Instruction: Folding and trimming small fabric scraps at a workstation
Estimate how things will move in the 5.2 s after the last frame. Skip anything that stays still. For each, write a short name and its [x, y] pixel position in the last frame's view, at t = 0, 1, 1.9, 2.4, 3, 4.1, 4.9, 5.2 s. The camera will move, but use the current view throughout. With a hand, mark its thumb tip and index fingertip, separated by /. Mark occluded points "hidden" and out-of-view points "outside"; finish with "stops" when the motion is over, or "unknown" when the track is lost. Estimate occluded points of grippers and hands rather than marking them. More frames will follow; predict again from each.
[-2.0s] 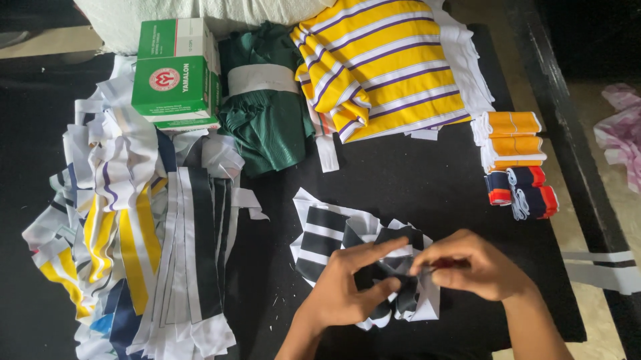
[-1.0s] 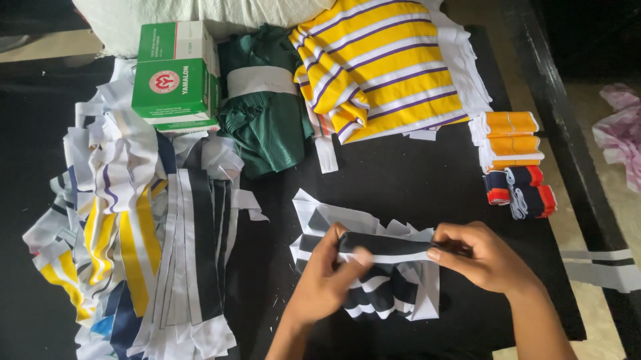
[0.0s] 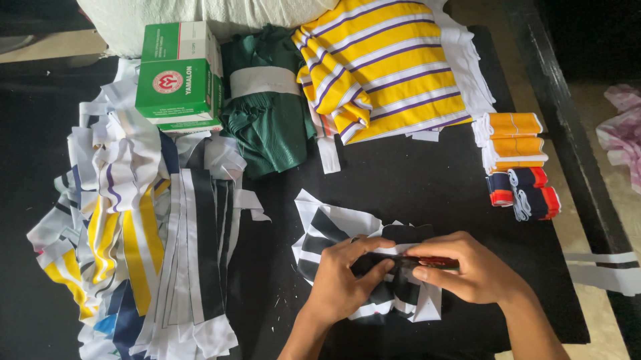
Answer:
left hand: [393, 263]/[393, 244] [397, 265]/[398, 240] [401, 268]/[402, 240] [400, 266]/[403, 240] [402, 269]/[405, 242] [406, 277]/[407, 242] [404, 275]/[408, 244] [401, 271]/[407, 252]
right hand: [416, 275]/[401, 253] [413, 262]/[404, 251] [406, 266]/[410, 262] [410, 266]/[413, 264] [409, 267]/[415, 267] [406, 271]/[419, 274] [410, 272]/[414, 268] [413, 271]/[415, 268]

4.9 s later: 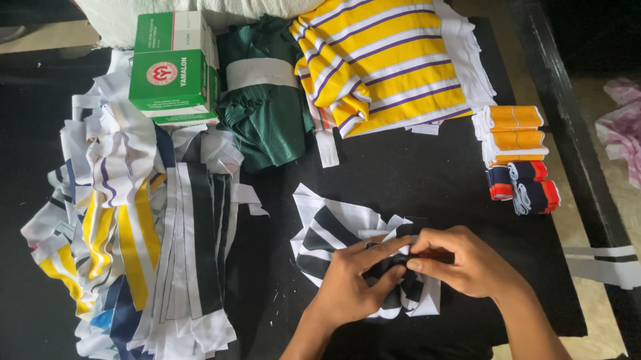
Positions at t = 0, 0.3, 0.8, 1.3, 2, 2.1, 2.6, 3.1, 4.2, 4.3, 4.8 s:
red thread snips: [427, 255] [430, 255] [431, 257] [426, 264] [425, 265] [426, 264] [424, 263] [447, 259] [451, 248] [450, 245] [446, 241]
left hand: [404, 270]/[408, 239] [401, 265]/[407, 247] [402, 267]/[403, 253] [405, 284]/[411, 261] [403, 280]/[411, 258] [403, 280]/[411, 258] [402, 281]/[410, 259] [395, 272]/[407, 265] [378, 254]/[362, 255] [378, 251]/[372, 233] [395, 264]/[395, 259]
right hand: [410, 266]/[414, 263] [413, 266]/[414, 263] [413, 268]/[414, 268] [408, 278]/[425, 279] [405, 279]/[421, 276] [407, 277]/[417, 276] [404, 276]/[421, 275] [431, 281]/[407, 245] [427, 258]/[433, 265] [425, 254]/[433, 260] [419, 246]/[420, 244]

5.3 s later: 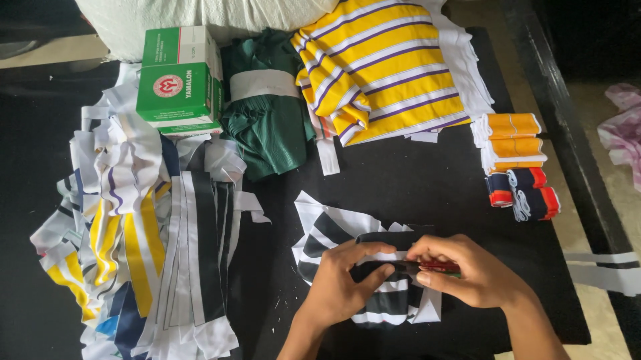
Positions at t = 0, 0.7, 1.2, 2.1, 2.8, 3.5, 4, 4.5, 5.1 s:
left hand: [394, 269]/[396, 250] [397, 273]/[400, 251] [399, 276]/[403, 252] [400, 276]/[402, 249] [402, 276]/[405, 249] [404, 278]/[405, 247] [403, 282]/[405, 243] [404, 283]/[405, 246] [397, 276]/[406, 250]
right hand: [417, 278]/[408, 269] [415, 274]/[412, 272] [412, 272]/[413, 272] [411, 270]/[415, 273] [410, 272]/[414, 274] [411, 273]/[419, 277] [407, 272]/[425, 279] [409, 276]/[422, 282] [411, 276]/[417, 280]

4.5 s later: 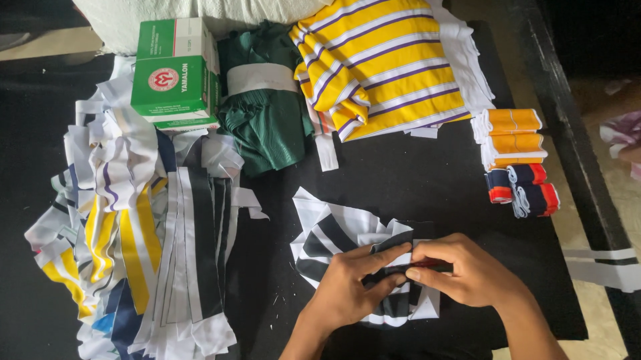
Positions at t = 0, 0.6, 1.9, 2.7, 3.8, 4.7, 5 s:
red thread snips: [428, 263] [430, 264] [428, 263] [424, 265] [446, 257] [445, 247] [429, 261]
left hand: [403, 280]/[405, 243] [397, 274]/[405, 247] [396, 275]/[402, 260] [401, 278]/[408, 256] [389, 273]/[394, 247] [385, 263]/[389, 254] [385, 263]/[388, 244]
right hand: [408, 273]/[422, 279] [411, 273]/[416, 277] [412, 273]/[414, 277] [405, 275]/[413, 278] [422, 271]/[429, 274] [417, 253]/[404, 218] [409, 274]/[400, 263]

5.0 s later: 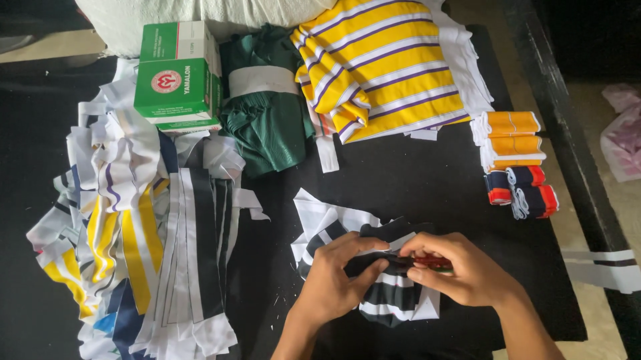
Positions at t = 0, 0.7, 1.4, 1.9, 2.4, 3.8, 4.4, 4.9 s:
left hand: [386, 263]/[388, 245] [395, 270]/[400, 250] [395, 270]/[398, 248] [396, 272]/[401, 247] [398, 273]/[404, 248] [403, 280]/[408, 250] stops
right hand: [409, 274]/[400, 264] [404, 267]/[402, 265] [406, 266]/[406, 267] stops

